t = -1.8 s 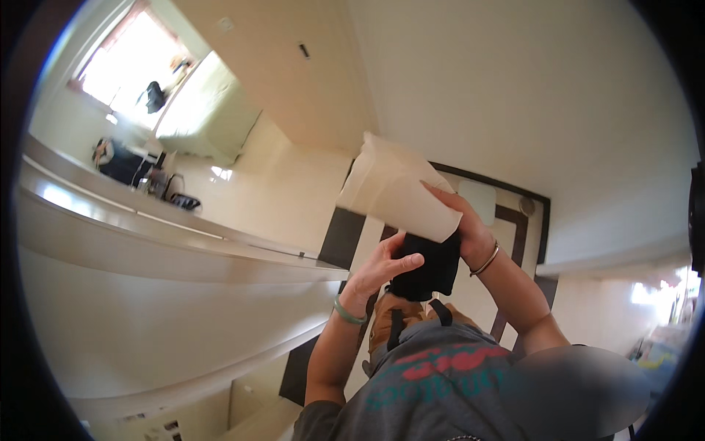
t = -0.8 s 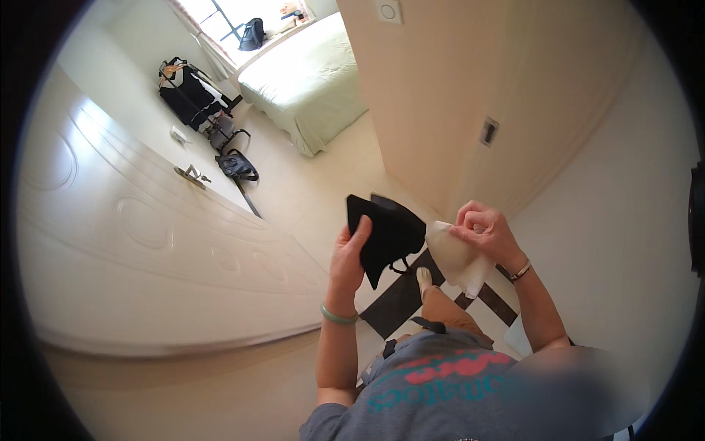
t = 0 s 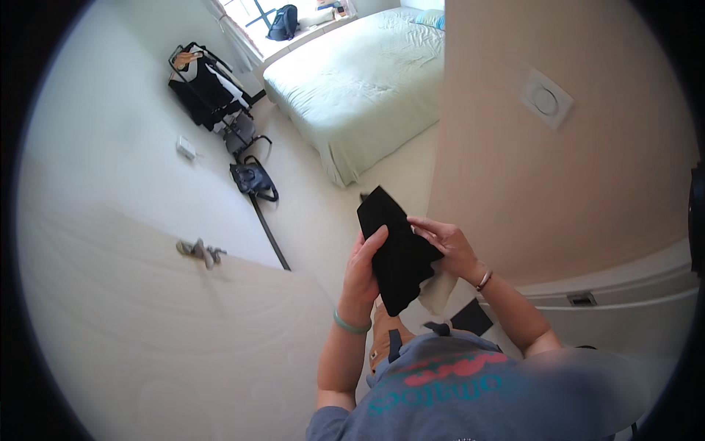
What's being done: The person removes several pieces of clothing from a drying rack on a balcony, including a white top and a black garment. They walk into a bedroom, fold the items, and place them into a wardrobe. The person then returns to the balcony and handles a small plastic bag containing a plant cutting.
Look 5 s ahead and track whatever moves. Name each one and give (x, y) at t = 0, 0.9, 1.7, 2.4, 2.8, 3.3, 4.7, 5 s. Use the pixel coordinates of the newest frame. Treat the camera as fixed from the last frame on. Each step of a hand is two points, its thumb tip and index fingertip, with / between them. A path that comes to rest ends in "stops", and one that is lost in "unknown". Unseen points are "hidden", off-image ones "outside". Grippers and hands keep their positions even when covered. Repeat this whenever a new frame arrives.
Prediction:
white top: (438, 291) (391, 160) (381, 101) (397, 85) (404, 53) outside outside hidden
black strappy garment: (397, 251) (394, 109) (433, 92) (439, 85) (449, 50) outside hidden hidden
white sliding wardrobe door with gold trim: hidden (456, 40) (456, 40) (509, 21) (522, 5) outside (536, 5) (540, 10)
left hand: (377, 229)/(387, 215) (391, 85)/(396, 84) (449, 51)/(457, 45) (475, 77)/(492, 43) (501, 63)/(513, 38) (497, 25)/(509, 18) (515, 52)/(527, 48) (511, 56)/(524, 47)
right hand: (415, 247)/(409, 208) (399, 129)/(404, 120) (420, 93)/(431, 95) (430, 86)/(440, 89) (448, 51)/(463, 60) outside unknown

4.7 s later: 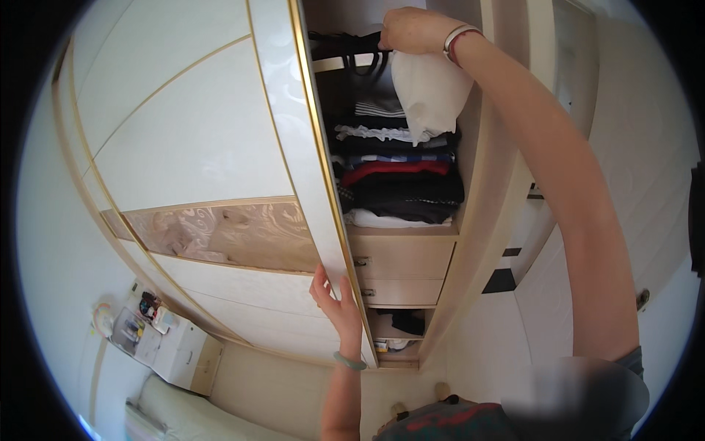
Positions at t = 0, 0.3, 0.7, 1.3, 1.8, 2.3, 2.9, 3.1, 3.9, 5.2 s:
white top: (430, 94) (395, 49) (404, 72) (407, 196) (414, 367) (438, 372) (526, 254) (518, 223) (503, 157) (484, 114)
white sliding wardrobe door with gold trim: (242, 232) (247, 230) (253, 233) (277, 235) (309, 234) (334, 243) hidden hidden hidden hidden
left hand: (343, 278)/(321, 265) (348, 283)/(325, 267) (350, 286)/(327, 268) (365, 290)/(347, 270) (398, 288)/(368, 270) (402, 284)/(378, 273) (497, 230)/(493, 229) (498, 210)/(500, 214) (490, 151)/(495, 155) (477, 112)/(480, 116)
right hand: (384, 42)/(385, 42) (365, 39)/(369, 40) (366, 21)/(373, 22) (421, 119)/(415, 104) (399, 323)/(389, 316) (414, 330)/(402, 313) (510, 223)/(503, 221) (512, 193)/(506, 191) (510, 149)/(506, 154) (486, 107)/(485, 112)

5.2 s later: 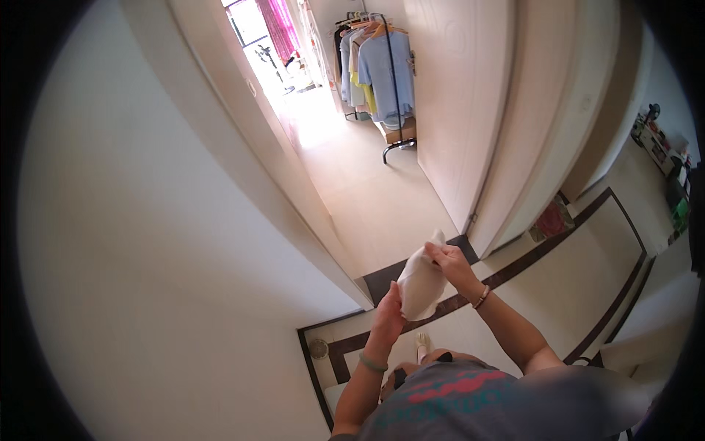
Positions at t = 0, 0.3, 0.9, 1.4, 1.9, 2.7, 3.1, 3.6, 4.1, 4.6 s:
white top: (422, 281) (384, 235) (374, 148) (335, 126) (306, 120) (284, 114) (276, 113) (257, 108) (256, 115) (256, 115)
left hand: (393, 284)/(405, 279) (356, 217)/(376, 214) (354, 127)/(360, 131) (320, 106)/(324, 109) (291, 103)/(294, 105) (271, 100)/(273, 102) (264, 99)/(266, 100) (245, 96)/(246, 97) (254, 103)/(255, 108) (265, 77)/(268, 79)
right hand: (426, 244)/(424, 262) (382, 186)/(381, 199) (369, 111)/(367, 118) (330, 92)/(329, 97) (301, 92)/(302, 96) (278, 90)/(280, 93) (272, 90)/(274, 93) (253, 87)/(254, 90) (262, 91)/(263, 95) (274, 72)/(270, 78)

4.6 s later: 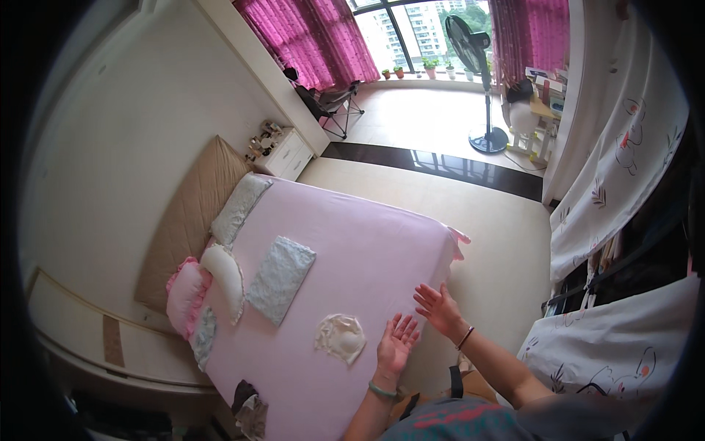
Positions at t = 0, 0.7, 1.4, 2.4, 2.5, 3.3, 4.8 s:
left hand: (387, 321)/(399, 314) (411, 304)/(422, 297) (459, 262)/(485, 263) outside outside outside unknown
right hand: (442, 282)/(419, 286) (449, 274)/(422, 278) (543, 335)/(531, 300) outside outside unknown

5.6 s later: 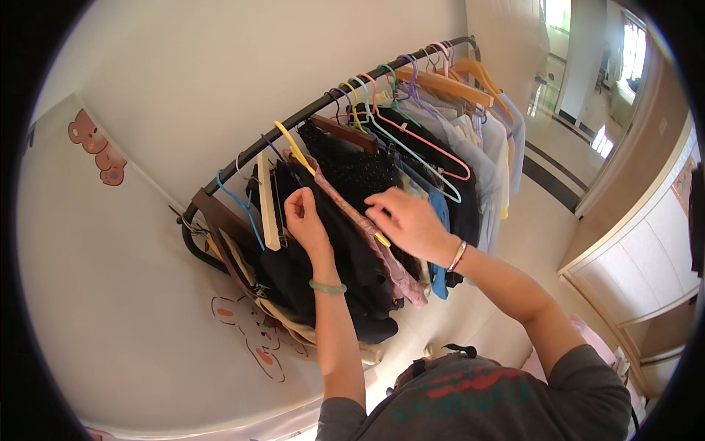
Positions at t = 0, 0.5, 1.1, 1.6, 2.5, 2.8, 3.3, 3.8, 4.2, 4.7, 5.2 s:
pink top on yellow hanger: (369, 232) (369, 232) (364, 235) (358, 227) (357, 261) stops
floral garment on hanger: (410, 190) (401, 212) (399, 214) (383, 195) stops
pale blue shirt on purple hanger: (476, 176) (476, 176) (476, 176) (476, 176) (476, 176) (406, 192) (389, 179) (412, 172) (412, 166) (454, 181) (454, 181)
left hand: (305, 190)/(306, 189) (321, 200)/(313, 188) (358, 224)/(343, 202) (390, 230)/(380, 208) (498, 193)/(491, 181) (483, 199)/(469, 187) (476, 199)/(442, 183) (429, 173)/(427, 173) (418, 161)/(414, 157) (521, 150)/(515, 137) (518, 138)/(501, 126)
right hand: (373, 216)/(374, 204) (357, 180)/(368, 159) (399, 207)/(401, 190) (420, 214)/(422, 192) (571, 196)/(547, 189) (482, 175)/(469, 160) (453, 175)/(449, 163) (438, 149)/(449, 154) (431, 143)/(437, 150) (517, 125)/(511, 118) (484, 120)/(483, 110)

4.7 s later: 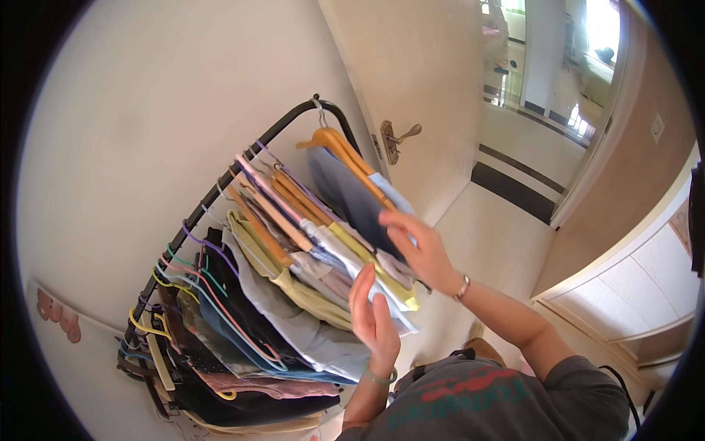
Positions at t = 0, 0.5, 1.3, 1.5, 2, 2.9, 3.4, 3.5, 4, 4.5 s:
empty wooden hanger: (355, 171) (344, 171) (334, 177) (334, 177) (335, 182) (335, 182) hidden hidden hidden hidden
light blue T-shirt on wooden hanger: (369, 196) (369, 196) (369, 196) (369, 196) (372, 205) (335, 245) (335, 245) (335, 245) hidden hidden
left hand: (376, 294)/(371, 270) (389, 257)/(363, 243) (372, 226)/(345, 212) (374, 223)/(349, 208) (389, 233)/(363, 218) (522, 172)/(533, 168) (520, 117)/(529, 117) (518, 107)/(527, 109) (526, 84)/(536, 85) (506, 65)/(511, 62)
right hand: (389, 235)/(385, 220) (365, 209)/(368, 190) (370, 213)/(366, 197) (367, 217)/(364, 203) (408, 195)/(396, 192) (582, 183)/(561, 175) (570, 131)/(552, 126) (570, 122)/(553, 118) (566, 98)/(554, 96) (535, 66)/(526, 64)

